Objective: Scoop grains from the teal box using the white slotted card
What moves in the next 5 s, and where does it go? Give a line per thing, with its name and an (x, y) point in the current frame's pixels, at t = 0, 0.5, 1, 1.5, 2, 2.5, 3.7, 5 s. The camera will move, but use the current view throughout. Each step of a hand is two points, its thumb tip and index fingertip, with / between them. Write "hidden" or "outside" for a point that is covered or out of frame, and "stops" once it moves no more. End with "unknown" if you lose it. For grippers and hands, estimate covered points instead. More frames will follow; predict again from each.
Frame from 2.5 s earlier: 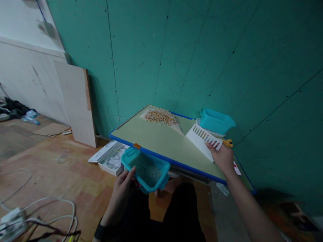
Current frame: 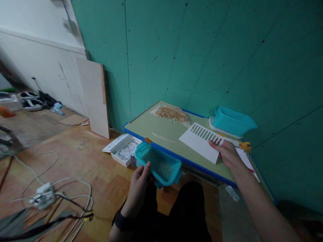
white slotted card: (201, 142) (187, 144) (188, 141) (198, 142) (184, 138) (175, 139) (175, 133) (168, 130)
teal plastic box with grains: (158, 165) (159, 164) (158, 163) (156, 163) (155, 162) (153, 160) (148, 157) (149, 157)
left hand: (151, 163)/(150, 171) (153, 160)/(150, 170) (151, 160)/(149, 169) (149, 159)/(146, 168) (147, 156)/(145, 166) (145, 155)/(144, 165) (140, 151)/(139, 160) (141, 152)/(140, 162)
right hand: (208, 142)/(209, 140) (194, 144)/(194, 142) (195, 142)/(195, 140) (204, 140)/(205, 138) (190, 138)/(191, 136) (181, 138)/(181, 136) (179, 131)/(181, 131) (171, 129)/(174, 129)

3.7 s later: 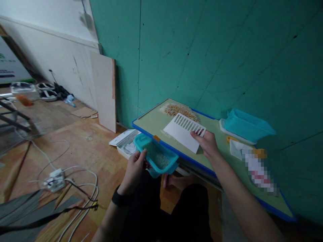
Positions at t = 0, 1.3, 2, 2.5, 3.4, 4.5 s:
white slotted card: (185, 132) (177, 129) (174, 129) (173, 133) (187, 126) (169, 131)
right hand: (189, 131)/(191, 131) (181, 129)/(183, 129) (179, 129)/(181, 127) (178, 132)/(181, 130) (192, 128)/(194, 126) (174, 130)/(176, 129)

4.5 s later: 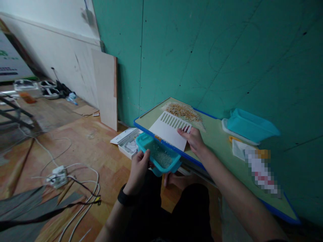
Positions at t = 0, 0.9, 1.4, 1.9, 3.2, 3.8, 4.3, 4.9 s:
white slotted card: (171, 130) (172, 131) (215, 125) (226, 134) (197, 120) (190, 121) (187, 125) (208, 122)
teal plastic box with grains: (159, 154) (159, 154) (159, 155) (159, 156) (160, 155) (163, 159) stops
left hand: (152, 148)/(150, 156) (152, 149)/(150, 157) (152, 151)/(150, 160) (154, 151)/(151, 161) (153, 152)/(151, 161) (156, 155)/(153, 163) (160, 158)/(156, 167) (157, 158)/(154, 166)
right hand: (176, 129)/(179, 129) (178, 130)/(180, 129) (221, 129)/(223, 127) (231, 135)/(232, 136) (201, 123)/(202, 122) (194, 124)/(195, 125) (190, 130)/(191, 131) (212, 129)/(211, 129)

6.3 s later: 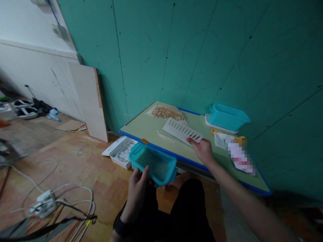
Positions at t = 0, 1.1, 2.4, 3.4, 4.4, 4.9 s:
white slotted card: (182, 132) (191, 140) (193, 148) (185, 141) (172, 137) (200, 138)
teal plastic box with grains: (153, 163) (154, 163) (161, 166) (152, 163) (152, 161) (155, 164)
left hand: (151, 166)/(148, 172) (150, 163)/(148, 170) (155, 164)/(155, 170) (145, 160)/(145, 166) (144, 158)/(144, 164) (147, 161)/(147, 166)
right hand: (187, 138)/(186, 139) (194, 145)/(195, 144) (197, 153)/(197, 151) (188, 144)/(189, 141) (175, 141)/(176, 139) (204, 142)/(205, 138)

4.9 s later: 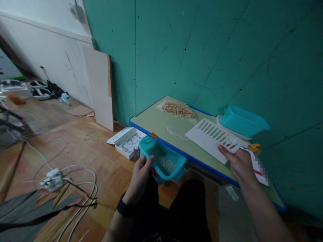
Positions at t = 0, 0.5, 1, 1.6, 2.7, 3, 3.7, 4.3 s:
white slotted card: (212, 140) (200, 136) (189, 132) (202, 140) (188, 140) (187, 130) (187, 133) (204, 138)
teal plastic box with grains: (163, 159) (163, 160) (162, 158) (165, 160) (158, 156) (157, 154) (157, 156) (163, 159)
left hand: (155, 155)/(154, 160) (155, 155)/(155, 159) (155, 154)/(153, 158) (157, 156)/(156, 160) (150, 152)/(149, 158) (149, 150)/(148, 156) (149, 151)/(148, 155) (155, 154)/(153, 159)

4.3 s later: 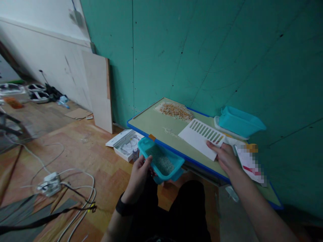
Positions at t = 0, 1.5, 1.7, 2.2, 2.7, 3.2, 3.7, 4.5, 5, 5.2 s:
white slotted card: (202, 138) (175, 128) (170, 132) (173, 131) (180, 142) (225, 135) (215, 128) (203, 120) (195, 119) (191, 119)
teal plastic box with grains: (161, 160) (153, 152) (153, 152) (153, 153) (151, 158) (140, 168) (156, 174) (159, 179) stops
left hand: (153, 156)/(152, 161) (147, 147)/(145, 153) (147, 147)/(145, 153) (147, 147)/(145, 153) (142, 154)/(141, 158) (132, 168)/(130, 170) (150, 173)/(148, 172) (149, 176)/(148, 173) (149, 176)/(150, 173) (150, 175)/(151, 174)
right hand: (206, 142)/(207, 140) (178, 130)/(180, 129) (173, 135)/(175, 134) (176, 134)/(178, 133) (186, 147)/(185, 144) (227, 140)/(227, 139) unknown

